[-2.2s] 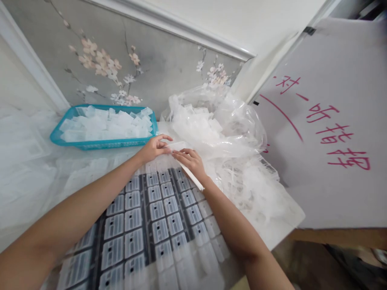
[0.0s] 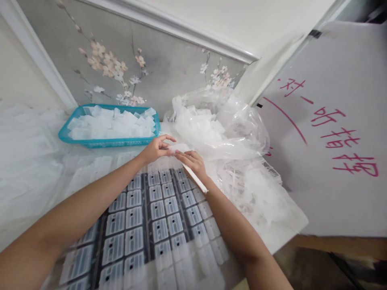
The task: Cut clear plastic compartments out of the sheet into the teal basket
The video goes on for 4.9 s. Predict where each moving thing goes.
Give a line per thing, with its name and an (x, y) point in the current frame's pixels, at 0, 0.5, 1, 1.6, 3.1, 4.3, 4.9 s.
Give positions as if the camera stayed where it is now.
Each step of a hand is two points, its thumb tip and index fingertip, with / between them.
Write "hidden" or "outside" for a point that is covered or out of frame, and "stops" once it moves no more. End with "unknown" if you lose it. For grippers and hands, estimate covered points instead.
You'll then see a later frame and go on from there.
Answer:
white craft knife: (195, 178) (200, 177) (210, 162) (204, 162) (207, 165) (210, 172) (200, 169)
clear plastic compartment sheet: (147, 217) (146, 216) (147, 215) (147, 215) (148, 215) (139, 228) (137, 225)
left hand: (175, 152)/(175, 142) (176, 154)/(177, 144) (179, 150)/(174, 155) (178, 150)/(172, 155) (172, 149)/(175, 152) (131, 171)/(132, 170) (86, 190)/(79, 174)
right hand: (182, 160)/(174, 153) (187, 158)/(178, 153) (191, 153)/(188, 148) (186, 156)/(182, 153) (190, 154)/(187, 149) (189, 176)/(187, 173) (181, 173)/(180, 169)

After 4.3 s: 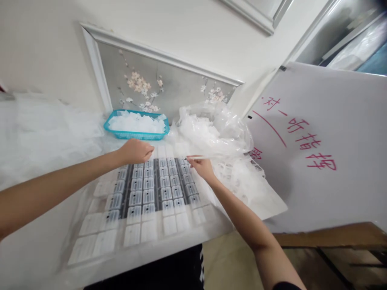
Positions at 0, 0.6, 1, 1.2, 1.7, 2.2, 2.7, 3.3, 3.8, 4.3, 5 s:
white craft knife: (204, 157) (197, 157) (195, 149) (197, 138) (199, 149) (198, 149) (198, 149) (197, 150) (197, 150) (236, 145) (223, 203)
clear plastic compartment sheet: (151, 193) (149, 193) (147, 190) (145, 180) (146, 184) (145, 183) (145, 183) (145, 183) (146, 183) (143, 183) (146, 180)
left hand: (150, 152)/(149, 153) (119, 163)/(114, 153) (125, 159)/(121, 145) (117, 149)/(117, 135) (124, 160)/(129, 152) (127, 160)/(132, 154) (127, 160)/(131, 154) (127, 161)/(130, 154) (127, 161)/(129, 154) (128, 161)/(130, 155) (206, 208)/(208, 201)
right hand: (189, 158)/(188, 158) (183, 158)/(183, 157) (183, 148)/(184, 150) (184, 138)/(185, 142) (186, 148)/(185, 152) unknown

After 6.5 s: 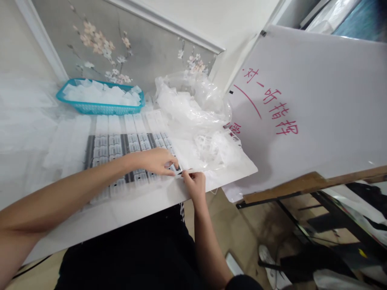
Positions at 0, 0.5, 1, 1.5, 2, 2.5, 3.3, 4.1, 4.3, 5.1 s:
white craft knife: (193, 170) (191, 168) (190, 168) (180, 137) (176, 147) (176, 150) (184, 150) (188, 150) (184, 153) (185, 146)
small clear plastic compartment: (172, 170) (172, 172) (154, 136) (157, 128) (151, 131) (153, 131) (162, 131) (151, 127) (151, 128) (146, 110)
left hand: (174, 174)/(177, 171) (175, 178)/(173, 176) (161, 125)/(157, 127) (155, 121)/(155, 122) (146, 118)/(154, 121) (149, 131)/(158, 120) (168, 138)/(168, 125) (142, 105)/(159, 108) (137, 103)/(161, 109) (150, 104)/(149, 98)
right hand: (184, 172)/(185, 183) (182, 171)/(183, 181) (184, 170)/(182, 177) (167, 120)/(164, 118) (162, 129)/(160, 130) (164, 128)/(165, 130) (170, 127)/(173, 133) (173, 124)/(175, 132) (171, 127)/(172, 131) (175, 124)/(174, 124)

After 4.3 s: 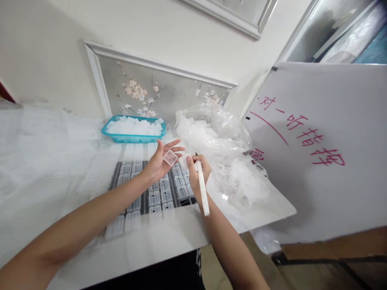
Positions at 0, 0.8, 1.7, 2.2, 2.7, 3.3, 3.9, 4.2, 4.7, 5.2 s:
white craft knife: (202, 186) (203, 178) (219, 200) (217, 199) (214, 201) (211, 201) (211, 197) (225, 188) (170, 186) (169, 188)
small clear plastic compartment: (171, 158) (167, 140) hidden hidden hidden hidden hidden hidden hidden hidden
small clear plastic compartment: hidden hidden hidden hidden (185, 180) (186, 189) (170, 154) (179, 166) (154, 165) (155, 168)
left hand: (161, 137)/(181, 141) (171, 135)/(171, 130) (197, 198)/(203, 194) unknown
right hand: (189, 158)/(190, 161) (193, 154)/(192, 153) (203, 195)/(206, 199) (203, 196)/(206, 198) (196, 197)/(198, 201) (194, 197)/(195, 200) (194, 195)/(196, 198) (207, 166)/(200, 164) (159, 168)/(158, 166) (159, 171)/(159, 166)

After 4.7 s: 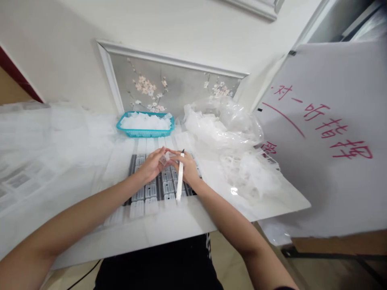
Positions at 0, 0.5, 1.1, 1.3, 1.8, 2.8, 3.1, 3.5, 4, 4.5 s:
white craft knife: (180, 176) (180, 178) (180, 177) (179, 177) (183, 179) (177, 179) (180, 167) (228, 167) (223, 175) (221, 174)
small clear plastic compartment: (166, 157) (166, 160) (170, 157) (171, 157) (171, 157) (169, 156) (159, 123) hidden hidden hidden
left hand: (167, 148)/(168, 150) (158, 145)/(169, 151) (159, 145)/(171, 151) (162, 147)/(173, 149) (170, 161)/(173, 149) (170, 157)/(171, 151) (166, 124)/(163, 120) (161, 122)/(151, 114) (199, 172)/(204, 169) (202, 173)/(202, 172)
right hand: (170, 160)/(169, 158) (170, 163)/(169, 158) (171, 163)/(170, 160) (174, 160)/(171, 158) (171, 165)/(171, 158) (170, 164)/(168, 157) (179, 156)/(183, 142) (226, 158)/(217, 163) (211, 174)/(214, 177) (209, 175)/(212, 178)

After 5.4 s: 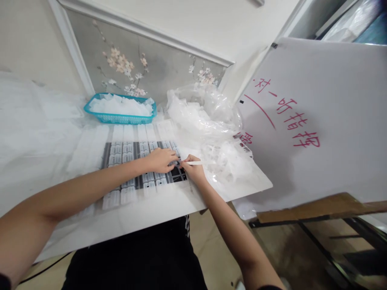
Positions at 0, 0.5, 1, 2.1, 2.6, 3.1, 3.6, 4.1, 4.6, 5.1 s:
white craft knife: (193, 163) (192, 160) (147, 169) (144, 172) (154, 164) (182, 149) (207, 139) (198, 155) (195, 154) (194, 155)
small clear plastic compartment: (174, 162) (146, 127) (132, 153) (133, 151) (143, 148) (145, 110) hidden hidden hidden hidden
left hand: (174, 166)/(176, 163) (148, 119)/(149, 122) (135, 142)/(138, 143) (131, 139)/(146, 142) (139, 144)/(145, 139) (142, 108)/(141, 105) (159, 113)/(157, 102) (178, 157)/(183, 152) (176, 156)/(183, 152) (179, 145)/(178, 146)
right hand: (183, 162)/(186, 165) (180, 158)/(183, 160) (136, 158)/(134, 148) (133, 160)/(133, 156) (146, 149)/(143, 149) (177, 131)/(172, 129) (197, 130)/(191, 132) (191, 153)/(194, 155) (189, 152)/(192, 155) (186, 153)/(189, 157)

